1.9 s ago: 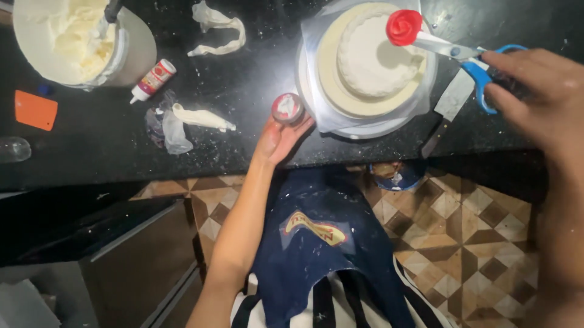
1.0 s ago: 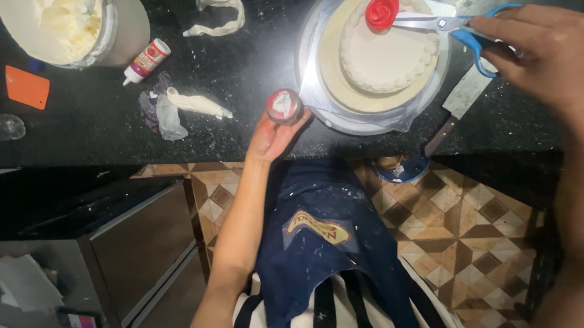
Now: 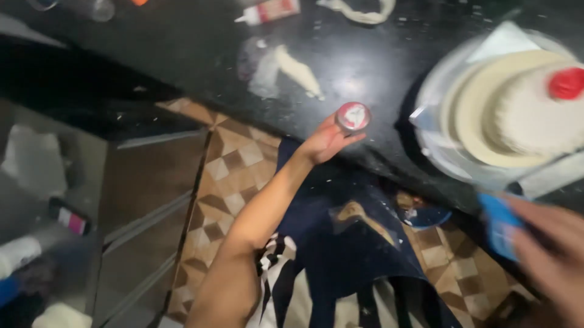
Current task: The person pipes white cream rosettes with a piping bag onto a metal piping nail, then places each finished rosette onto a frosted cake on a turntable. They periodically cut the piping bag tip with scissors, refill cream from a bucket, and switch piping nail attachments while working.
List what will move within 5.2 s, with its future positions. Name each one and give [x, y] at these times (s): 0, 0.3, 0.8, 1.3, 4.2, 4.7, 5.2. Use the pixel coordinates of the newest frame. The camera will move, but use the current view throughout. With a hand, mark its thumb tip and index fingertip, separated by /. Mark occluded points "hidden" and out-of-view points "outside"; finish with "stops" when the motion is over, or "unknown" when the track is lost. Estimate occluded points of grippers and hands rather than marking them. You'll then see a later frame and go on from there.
metal piping nail: [353, 117] [258, 125] [268, 52] [295, 32] [230, 64] [237, 79] [232, 96]
blue-handled scissors: [497, 219] [352, 127] [353, 114] stops
piping bag full of white cream: [290, 69] [290, 69] [294, 75] [298, 82] hidden hidden [344, 131]
yellow-tinted cream rose: hidden hidden hidden hidden [236, 69] [244, 81] [240, 106]
left hand: [347, 123]/[357, 107] [258, 132]/[255, 135] [263, 57]/[270, 48] [288, 43]/[291, 32] [240, 91]/[245, 51] [242, 101]/[249, 80] [240, 119]/[250, 89]
right hand: [471, 211]/[468, 180] [364, 142]/[360, 134] [293, 77]/[299, 77] [282, 79]/[282, 78] unknown

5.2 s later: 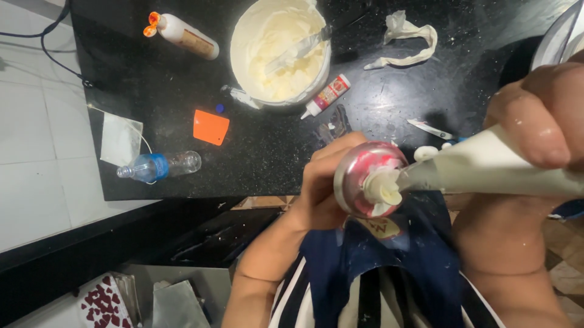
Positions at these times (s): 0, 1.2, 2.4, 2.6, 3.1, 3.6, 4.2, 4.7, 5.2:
metal piping nail: [370, 179] [375, 183] [380, 181] [381, 185] [384, 187] [381, 194] [379, 191] [380, 188] [384, 194]
piping bag full of white cream: [493, 166] [504, 173] [511, 167] [510, 170] [513, 166] [508, 170] stops
yellow-tinted cream rose: [383, 187] [389, 192] [395, 188] [396, 194] [398, 198] [397, 207] [394, 200] [398, 197] [395, 209]
left hand: [386, 198]/[390, 167] [386, 203]/[397, 170] [387, 204]/[401, 175] [391, 208]/[402, 178] [394, 209]/[403, 179] [394, 217]/[402, 184] [396, 218]/[402, 182] [394, 220]/[403, 184] [386, 205]/[402, 184]

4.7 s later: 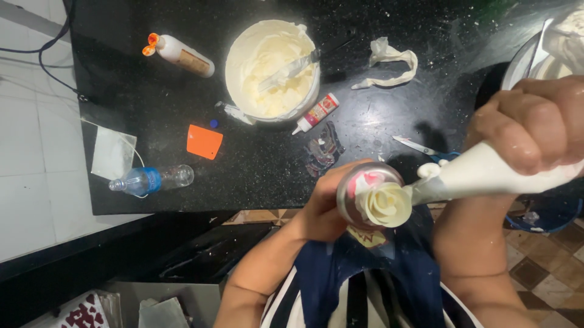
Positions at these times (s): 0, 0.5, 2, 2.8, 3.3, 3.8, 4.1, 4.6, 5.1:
metal piping nail: [370, 195] [375, 201] [331, 193] [255, 186] [240, 132] [229, 135] [206, 127] [228, 120] [242, 112]
piping bag full of white cream: [488, 173] [484, 173] [396, 118] [300, 86] stops
yellow-tinted cream rose: [388, 204] [385, 216] [339, 197] [260, 185] [243, 133] [230, 138] [203, 128] [227, 122] [246, 110]
yellow colouring spray bottle: hidden hidden hidden hidden hidden hidden outside [318, 42] [347, 28]
left hand: [385, 226]/[392, 191] [377, 212]/[392, 191] [325, 205]/[335, 183] [260, 190]/[255, 177] [244, 134]/[236, 122] [228, 136]/[228, 128] [209, 128]/[205, 118] [232, 130]/[230, 111] [246, 120]/[239, 105]
right hand: outside/[582, 154] outside/[581, 152] [438, 74]/[431, 82] [349, 131]/[349, 125] unknown

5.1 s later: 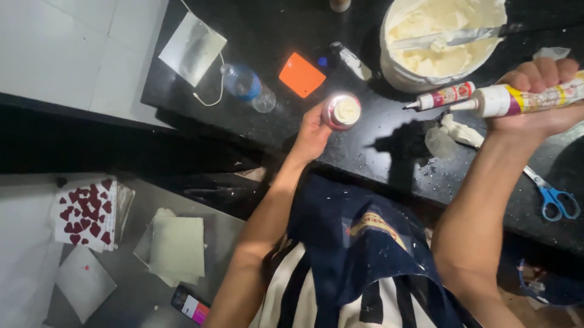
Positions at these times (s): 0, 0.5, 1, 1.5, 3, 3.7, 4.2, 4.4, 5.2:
metal piping nail: [341, 110] [345, 109] [349, 113] [356, 107] [358, 125] [375, 151] [450, 178] [489, 184] outside
blue-handled scissors: [546, 190] [546, 190] [546, 190] [546, 190] [546, 190] [546, 190] [514, 207] [533, 240] outside
yellow-tinted cream rose: [346, 111] [351, 109] [357, 112] [363, 106] [360, 125] [370, 150] [436, 171] [472, 178] outside
yellow colouring spray bottle: [529, 97] [551, 100] [544, 106] [545, 111] [550, 114] [449, 116] stops
left hand: [339, 120]/[342, 101] [345, 120]/[349, 102] [353, 122]/[354, 98] [364, 115]/[363, 96] [359, 130]/[368, 115] [378, 153]/[387, 145] [449, 177]/[460, 165] [486, 189]/[494, 170] outside
right hand: outside/[556, 93] outside outside/[583, 104] outside/[580, 112] outside/[564, 104] [460, 167]/[458, 159] [512, 224]/[518, 204] [523, 257]/[524, 233] outside

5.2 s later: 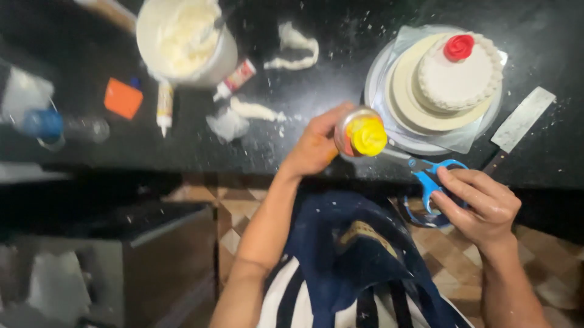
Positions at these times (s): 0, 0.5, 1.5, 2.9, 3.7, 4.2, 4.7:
metal piping nail: [358, 133] [377, 145] [359, 128] [289, 148] [200, 130] [221, 98] [205, 99]
blue-handled scissors: [422, 169] [475, 156] [496, 121] [355, 160] [360, 135] stops
piping bag full of white cream: [245, 111] [245, 111] [245, 111] [245, 111] [234, 116] [210, 124] [216, 133]
yellow-tinted cream rose: [369, 137] [432, 108] [486, 68] [488, 58] stops
left hand: [356, 140]/[365, 115] [374, 155]/[387, 144] [358, 131]/[366, 119] [286, 152]/[292, 141] [201, 135]/[203, 125] [224, 104]/[218, 87] [210, 108]/[207, 95]
right hand: [437, 187]/[446, 168] [483, 179]/[500, 163] [500, 143]/[517, 134] [362, 170]/[365, 157] [252, 119]/[266, 124] [229, 134]/[231, 139] [239, 132]/[234, 121]

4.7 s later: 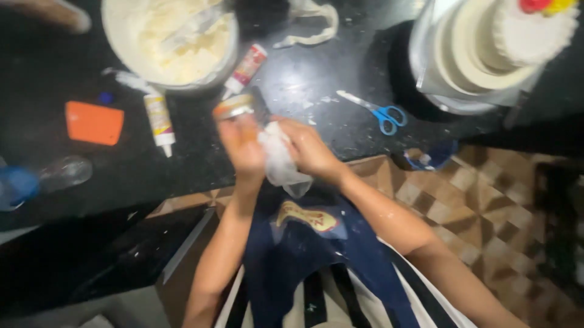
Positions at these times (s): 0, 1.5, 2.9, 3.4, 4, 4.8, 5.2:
metal piping nail: [234, 108] [338, 178] [349, 184] [348, 199] [344, 199] [344, 200] [347, 196]
piping bag full of white cream: [278, 155] hidden hidden hidden [446, 168] [456, 175] [452, 169]
white cream rose: hidden hidden [360, 190] [363, 208] [363, 203] [358, 208] [362, 205]
left hand: [244, 119]/[234, 103] [355, 183]/[341, 157] [374, 206]/[360, 168] [366, 222]/[362, 172] [361, 215]/[359, 176] [369, 229]/[363, 177] [370, 224]/[365, 172]

